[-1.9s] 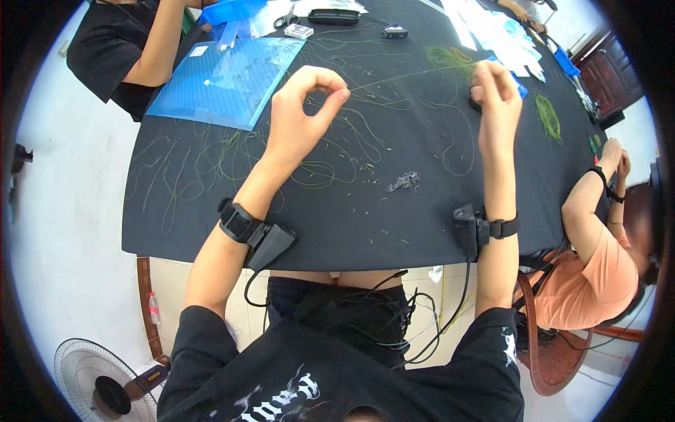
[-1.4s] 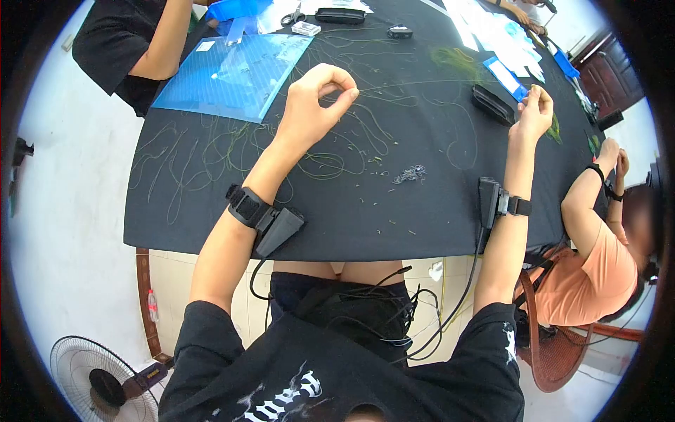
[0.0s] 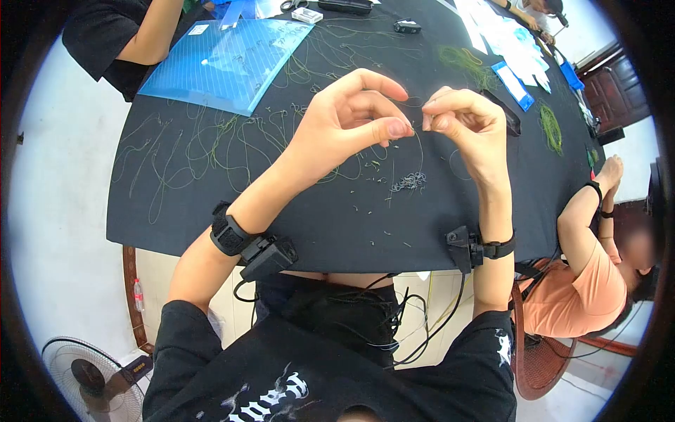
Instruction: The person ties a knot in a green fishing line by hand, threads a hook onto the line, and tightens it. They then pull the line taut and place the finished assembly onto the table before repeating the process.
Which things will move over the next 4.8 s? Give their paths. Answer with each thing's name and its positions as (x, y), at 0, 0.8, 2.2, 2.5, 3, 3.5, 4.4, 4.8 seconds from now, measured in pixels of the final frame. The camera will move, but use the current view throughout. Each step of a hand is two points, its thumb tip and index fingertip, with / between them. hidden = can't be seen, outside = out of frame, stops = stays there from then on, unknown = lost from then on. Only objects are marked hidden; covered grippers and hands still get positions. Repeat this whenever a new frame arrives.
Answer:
green fishing line with hook: (419, 137) (414, 157) (409, 141) (429, 110) (117, 189) (186, 72) (355, 54) (398, 55)
left hand: (401, 125)/(401, 96) (408, 148)/(408, 128) (390, 119)/(387, 113) (391, 121)/(386, 116) (90, 199)/(80, 197) (146, 64)/(146, 63) (292, 19)/(308, 9) (409, 9)/(407, 2)
right hand: (432, 123)/(428, 111) (412, 152)/(415, 144) (421, 129)/(408, 145) (474, 84)/(468, 108) (475, 78)/(464, 90) (473, 76)/(462, 89) (443, 82)/(434, 96) (436, 91)/(428, 104)

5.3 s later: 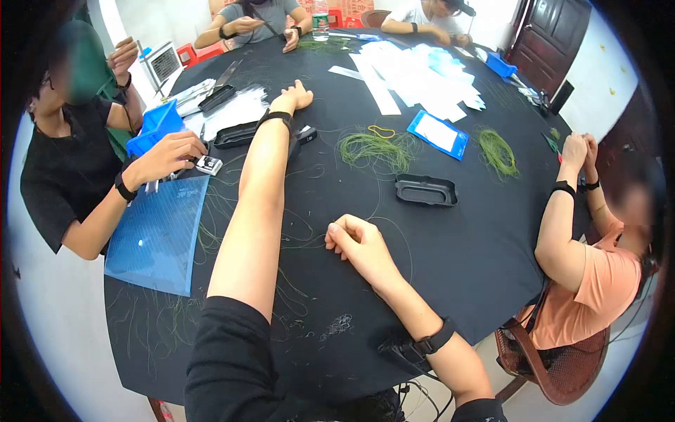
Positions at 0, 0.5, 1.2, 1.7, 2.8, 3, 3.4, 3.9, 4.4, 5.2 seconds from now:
green fishing line: hidden hidden hidden outside (384, 284) (386, 280) (384, 288) (379, 295) (340, 355) (336, 354)
left hand: (308, 94)/(297, 83) (328, 97)/(327, 99) (310, 77)/(319, 64) outside (313, 349)/(329, 338) (309, 335)/(325, 325) (306, 339)/(317, 332) (305, 334)/(316, 328) (298, 329)/(288, 310) (279, 313)/(277, 308)
right hand: (330, 225)/(328, 238) (332, 226)/(329, 236) (384, 193)/(367, 190) (390, 185)/(370, 179) (364, 223)/(367, 215) (366, 216)/(370, 210) (361, 220)/(361, 215) (353, 235)/(357, 228) (290, 318)/(301, 306) (281, 319)/(292, 310)

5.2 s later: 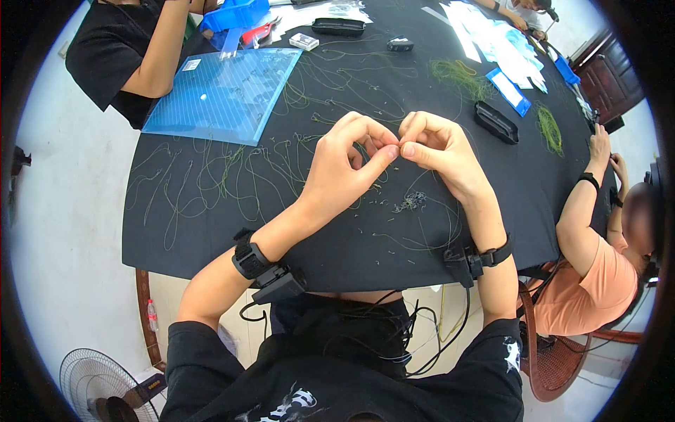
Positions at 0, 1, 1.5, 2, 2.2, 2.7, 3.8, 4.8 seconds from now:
green fishing line: (438, 203) (435, 202) (437, 201) (437, 198) (437, 195) (437, 193) (441, 156) (434, 180)
left hand: (392, 151)/(390, 146) (401, 149)/(401, 154) (392, 132)/(403, 145) (392, 140)/(389, 142) (392, 141)/(387, 141) (394, 139)/(395, 137) (375, 137)/(381, 161) (378, 215)/(390, 212)
right hand: (401, 151)/(408, 149) (403, 158)/(407, 144) (401, 151)/(405, 144) (400, 145)/(405, 141) (403, 141)/(405, 137) (404, 139)/(406, 136) (464, 92)/(463, 92) (442, 100)/(443, 91)

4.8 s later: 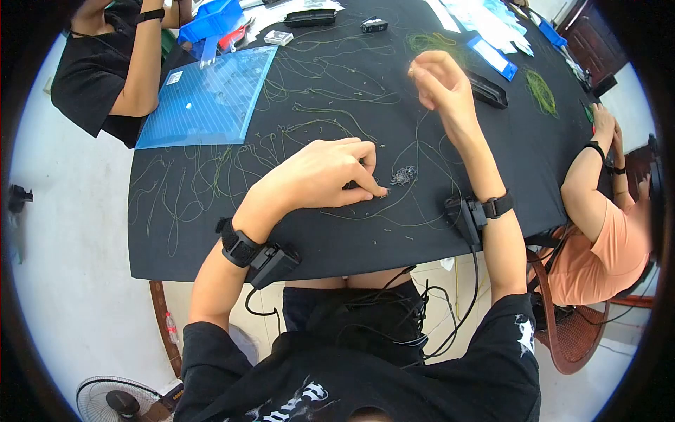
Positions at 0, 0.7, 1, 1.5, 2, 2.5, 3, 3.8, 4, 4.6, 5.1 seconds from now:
small metal fishing hook: (386, 192) (386, 181) (392, 172) (390, 166) (387, 155) (375, 123) (376, 127) (364, 108) (368, 111) (365, 121) (359, 120)
left hand: (366, 196)/(378, 191) (364, 183)/(382, 175) (377, 176)/(386, 167) (384, 166)/(376, 157) (380, 157)/(379, 149) (370, 129)/(367, 125) (370, 132)/(364, 129) (358, 114)/(355, 114) (364, 112)/(365, 112) (363, 117)/(371, 125) (360, 115)/(374, 121)
right hand: (416, 71)/(416, 62) (414, 74)/(407, 69) (412, 76)/(405, 70) (399, 86)/(391, 83) (392, 102)/(384, 96) (387, 121)/(381, 118) (381, 124)/(378, 120) (379, 112)/(375, 102) (377, 114)/(371, 106) (373, 121)/(369, 112) (371, 123)/(367, 115)

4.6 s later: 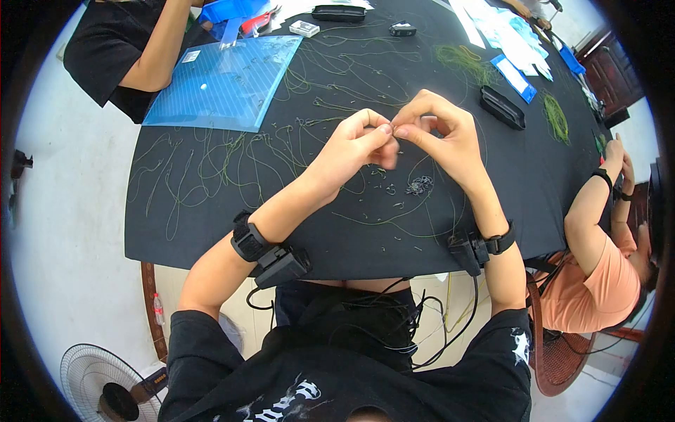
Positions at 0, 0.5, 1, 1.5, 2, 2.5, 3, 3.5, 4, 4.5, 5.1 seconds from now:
green fishing line: (433, 169) (433, 170) (433, 172) (432, 170) (425, 164) (423, 163) (421, 163) (429, 197) (436, 143) (438, 146) (440, 158)
small metal fishing hook: (391, 129) (386, 126) (390, 127) (391, 133) (398, 121) (396, 115) (398, 116) (381, 98) (324, 65) (368, 88) (401, 130)
left hand: (389, 124)/(395, 133) (387, 121)/(399, 130) (389, 132)/(385, 137) (391, 136)/(384, 140) (396, 128)/(391, 121) (391, 119)/(389, 119) (390, 119)/(386, 119) (372, 100)/(370, 98) (321, 64)/(319, 70) (360, 89)/(356, 92) (389, 133)/(383, 130)
right hand: (399, 130)/(397, 120) (398, 131)/(395, 122) (398, 130)/(393, 118) (398, 128)/(399, 121) (403, 117)/(405, 112) (403, 117)/(403, 108) (409, 112)/(405, 83) (388, 145)/(366, 155) (496, 81)/(492, 92) (470, 77)/(461, 62) (421, 120)/(428, 109)

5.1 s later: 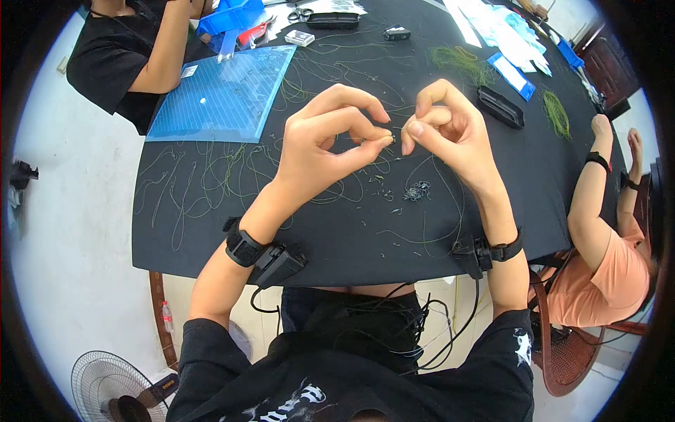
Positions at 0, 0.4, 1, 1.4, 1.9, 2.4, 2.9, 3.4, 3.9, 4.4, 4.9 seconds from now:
green fishing line: (432, 164) (434, 164) (433, 170) (427, 197) (429, 186) (423, 208) (425, 188) (426, 197) (423, 196) stops
small metal fishing hook: (392, 137) (394, 138) (391, 135) (381, 118) (381, 118) (375, 114) (392, 146) (386, 129) (383, 129) (397, 146) (383, 130)
left hand: (381, 142)/(374, 138) (381, 142)/(377, 140) (377, 141)/(374, 141) (369, 124)/(366, 125) (367, 123)/(366, 123) (364, 121)/(363, 120) (375, 149)/(379, 146) (369, 135)/(372, 130) (371, 132)/(370, 129) (381, 146)/(379, 144) (373, 132)/(367, 132)
right hand: (412, 126)/(419, 115) (409, 130)/(415, 118) (401, 133)/(402, 125) (379, 147)/(383, 147) (391, 129)/(394, 128) (376, 161)/(381, 156) (405, 124)/(405, 121) (381, 146)/(386, 151) (389, 148)/(388, 144) (386, 140)/(388, 143) (389, 159)/(389, 158)

